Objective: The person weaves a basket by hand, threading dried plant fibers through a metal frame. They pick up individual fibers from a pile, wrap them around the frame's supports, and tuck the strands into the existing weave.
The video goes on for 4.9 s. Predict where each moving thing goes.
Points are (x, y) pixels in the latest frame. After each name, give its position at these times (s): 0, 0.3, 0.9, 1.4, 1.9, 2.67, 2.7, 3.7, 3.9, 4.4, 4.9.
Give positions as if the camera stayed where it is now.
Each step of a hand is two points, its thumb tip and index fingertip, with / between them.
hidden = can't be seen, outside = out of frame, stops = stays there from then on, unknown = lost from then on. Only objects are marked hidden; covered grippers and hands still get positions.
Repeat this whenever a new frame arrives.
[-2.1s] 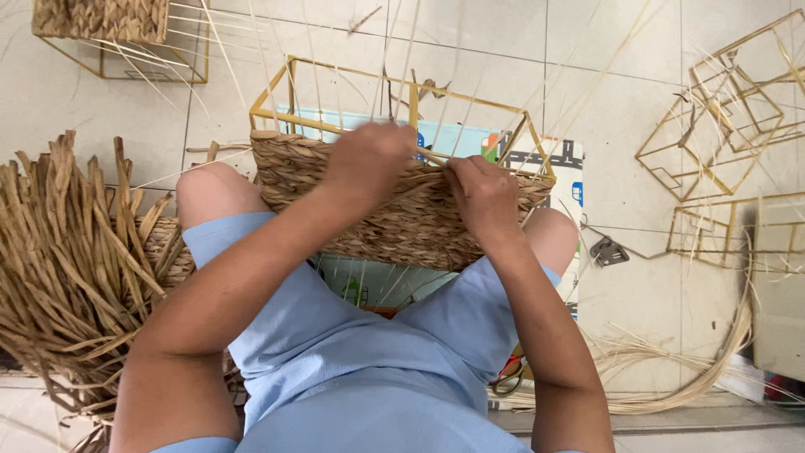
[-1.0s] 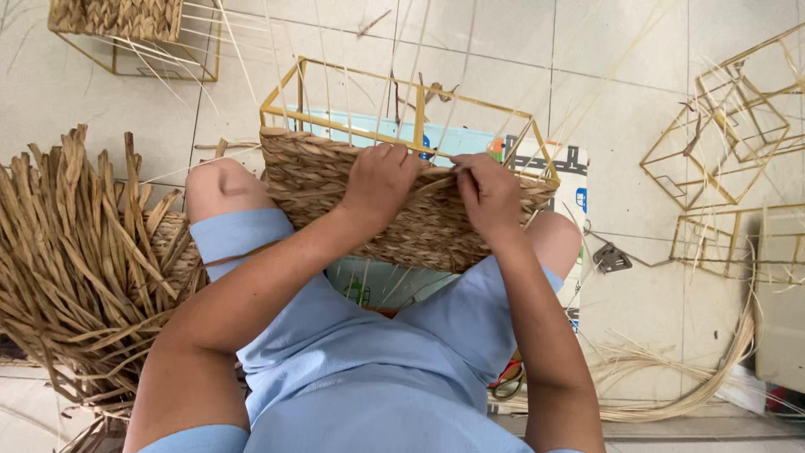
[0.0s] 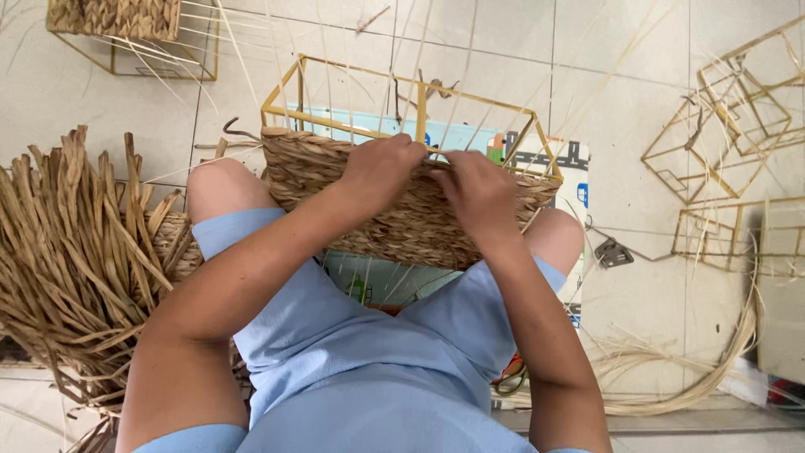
partly woven basket on gold metal frame: (409, 182) (405, 186) (405, 185) (403, 185) (405, 182) (403, 184) (404, 180) (410, 188) (408, 189) (410, 197) (407, 201)
dried brown fiber strand with curled tip: (310, 200) (305, 185) (369, 210) (458, 263) (348, 193) (301, 154) (294, 139) (335, 76) (413, 167) (415, 242) (415, 203)
left hand: (401, 167)/(414, 160) (420, 209)/(428, 198) (406, 203)/(427, 190) (423, 238)/(427, 204) (314, 144)/(280, 100) (406, 170)/(407, 160) (406, 167)/(407, 158) (400, 170)/(398, 160) (422, 171)/(421, 168) (395, 166)/(429, 169) (413, 178)/(433, 182)
right hand: (443, 167)/(455, 164) (434, 166)/(439, 162) (439, 166)/(442, 161) (429, 177)/(431, 162) (431, 179)/(431, 170) (436, 157)/(434, 150) (435, 157)/(434, 151) (431, 173)/(425, 162) (427, 179)/(440, 154) (429, 191)/(423, 186) (431, 192)/(428, 182)

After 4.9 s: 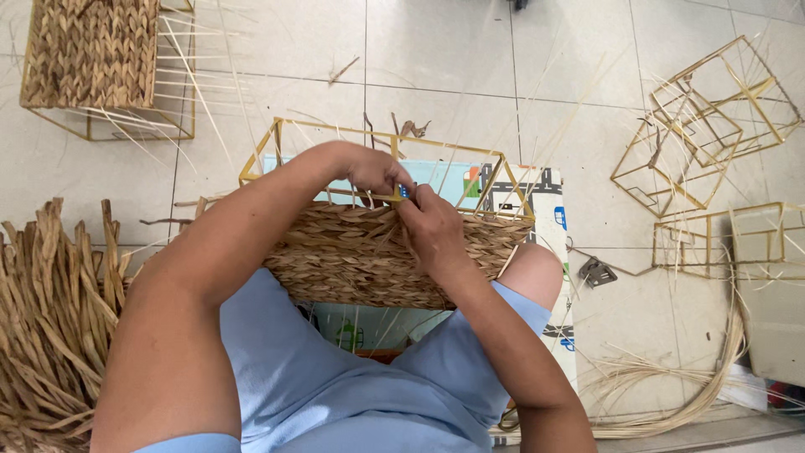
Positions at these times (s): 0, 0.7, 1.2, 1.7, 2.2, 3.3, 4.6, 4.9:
partly woven basket on gold metal frame: (385, 223) (386, 225) (389, 220) (392, 218) (390, 217) (404, 195) stops
dried brown fiber strand with curled tip: (390, 224) (386, 231) (385, 232) hidden hidden hidden (327, 189) (327, 189)
long dried brown fiber strand: hidden hidden hidden hidden hidden hidden (90, 318) (293, 297)
left hand: (391, 199)/(411, 202) (377, 185)/(403, 168) (366, 179)/(376, 168) (413, 162)/(393, 196) (406, 148)/(393, 131) (353, 226)/(358, 209) (87, 297)/(97, 295) (250, 325)/(263, 312)
right hand: (405, 212)/(400, 203) (407, 216)/(405, 209) (398, 223)/(394, 209) (385, 206)/(376, 195) (382, 208)/(382, 198) (300, 315)/(290, 305) (326, 264)/(323, 260) (324, 270)/(321, 266)

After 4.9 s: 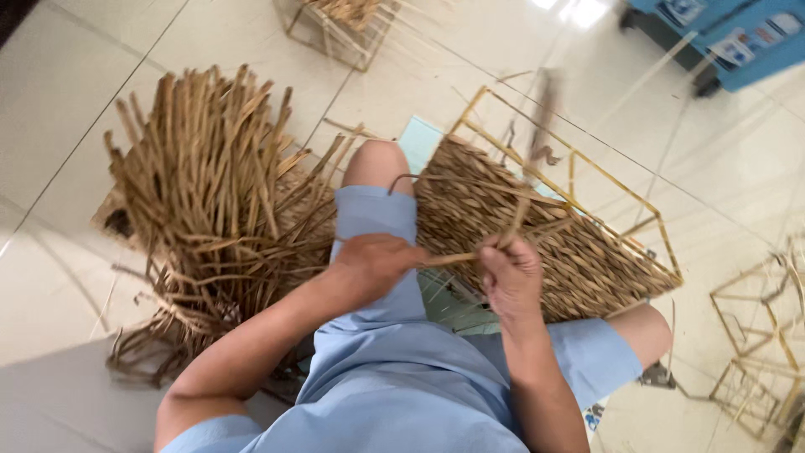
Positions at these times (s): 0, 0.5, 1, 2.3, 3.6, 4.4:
long dried brown fiber strand: (447, 259) (454, 221) (461, 208) (477, 183) (456, 185) (457, 187)
left hand: (407, 263)/(423, 258) (398, 208)/(402, 203) (511, 275)/(534, 233) (590, 204)/(601, 198) (572, 211)/(574, 206) (530, 201)/(536, 198)
right hand: (478, 250)/(476, 245) (606, 273)/(607, 270) (546, 261)/(549, 255) (596, 254)/(603, 223) (593, 228)/(600, 223) (599, 229)/(605, 224)

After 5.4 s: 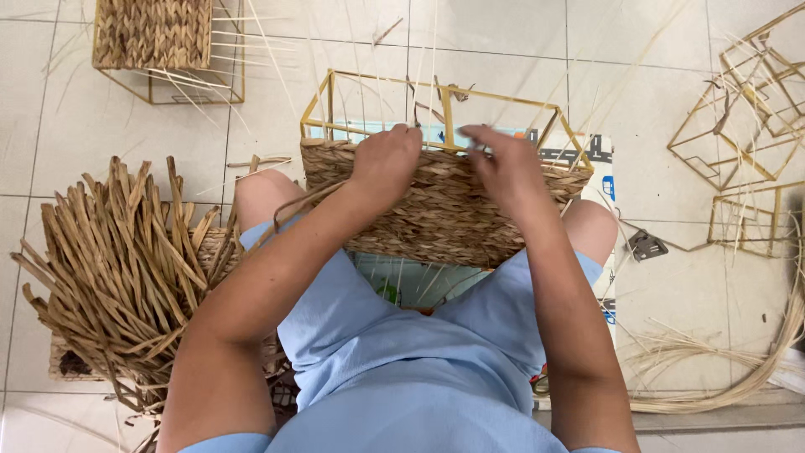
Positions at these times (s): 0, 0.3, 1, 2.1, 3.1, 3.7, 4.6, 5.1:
partly woven basket on gold metal frame: (444, 176) (447, 178) (442, 180) (446, 178) (449, 180) (448, 177) (453, 183) (454, 189)
long dried brown fiber strand: (308, 198) (311, 197) (357, 150) (356, 202) (293, 183) (302, 161) (288, 207) (285, 190)
left hand: (400, 159)/(407, 147) (399, 147)/(396, 146) (429, 145)/(422, 142) (324, 141)/(244, 91) (394, 151)/(384, 149) (412, 139)/(414, 124) (369, 164)/(373, 162) (370, 156)/(372, 154)
right hand: (466, 151)/(461, 135) (425, 155)/(427, 145) (436, 166)/(438, 156) (430, 161)/(428, 151) (434, 152)/(444, 143) (423, 156)/(425, 150) (421, 152)/(420, 146) (422, 153)/(428, 147)

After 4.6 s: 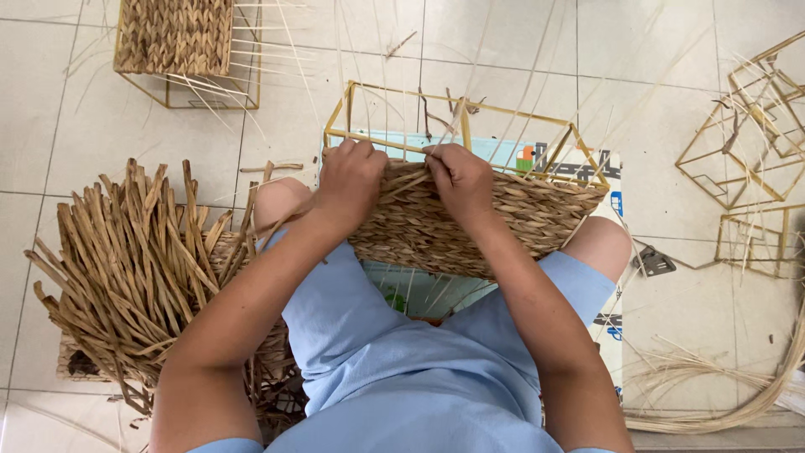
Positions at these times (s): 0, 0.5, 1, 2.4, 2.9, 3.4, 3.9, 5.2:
long dried brown fiber strand: (296, 210) (295, 193) (321, 181) (268, 183) (268, 189) (274, 183) (233, 201) (265, 204)
left hand: (377, 169)/(380, 166) (378, 161)/(379, 158) (401, 202)/(406, 195) (365, 183)/(370, 170) (365, 160)/(348, 155) (383, 155)/(385, 126) (364, 183)/(359, 158) (354, 194)/(358, 184)
right hand: (428, 157)/(427, 152) (430, 159)/(435, 153) (406, 155)/(413, 153) (403, 154)/(403, 149) (388, 164)/(394, 161) (397, 167)/(400, 160) (390, 167)/(384, 158) (370, 160)/(375, 161)

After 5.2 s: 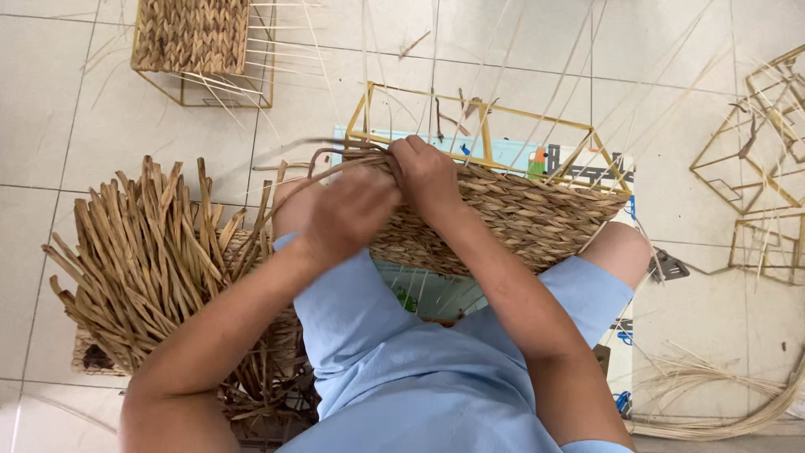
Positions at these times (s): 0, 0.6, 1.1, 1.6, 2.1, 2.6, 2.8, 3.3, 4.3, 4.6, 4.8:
partly woven basket on gold metal frame: (483, 191) (479, 186) (482, 187) (483, 184) (476, 177) (476, 177) (476, 177) (476, 177) (505, 193) stops
long dried brown fiber strand: (296, 191) (294, 242) (247, 227) (226, 253) (200, 243) (200, 243) (200, 243) hidden hidden hidden hidden
wide pale dried fiber strand: hidden hidden hidden hidden hidden (189, 268) (325, 225) (288, 204) (261, 162) (274, 174) (274, 169)
left hand: (376, 188)/(381, 178) (371, 177)/(380, 166) (359, 159)/(357, 142) (227, 194)/(234, 185) (201, 257)/(200, 265) (198, 240)/(196, 236) (270, 252)/(269, 242) (286, 210)/(270, 187) (418, 157)/(418, 154) (400, 162)/(400, 158) (389, 143)/(394, 133)
right hand: (391, 155)/(396, 156) (392, 155)/(398, 149) (391, 162)/(388, 155) (387, 144)/(391, 146) (395, 162)/(396, 161) (359, 198)/(351, 193) (366, 218)/(355, 184) (431, 167)/(424, 166) (437, 156)/(431, 148) (435, 138)/(434, 134) (437, 141)/(437, 137)

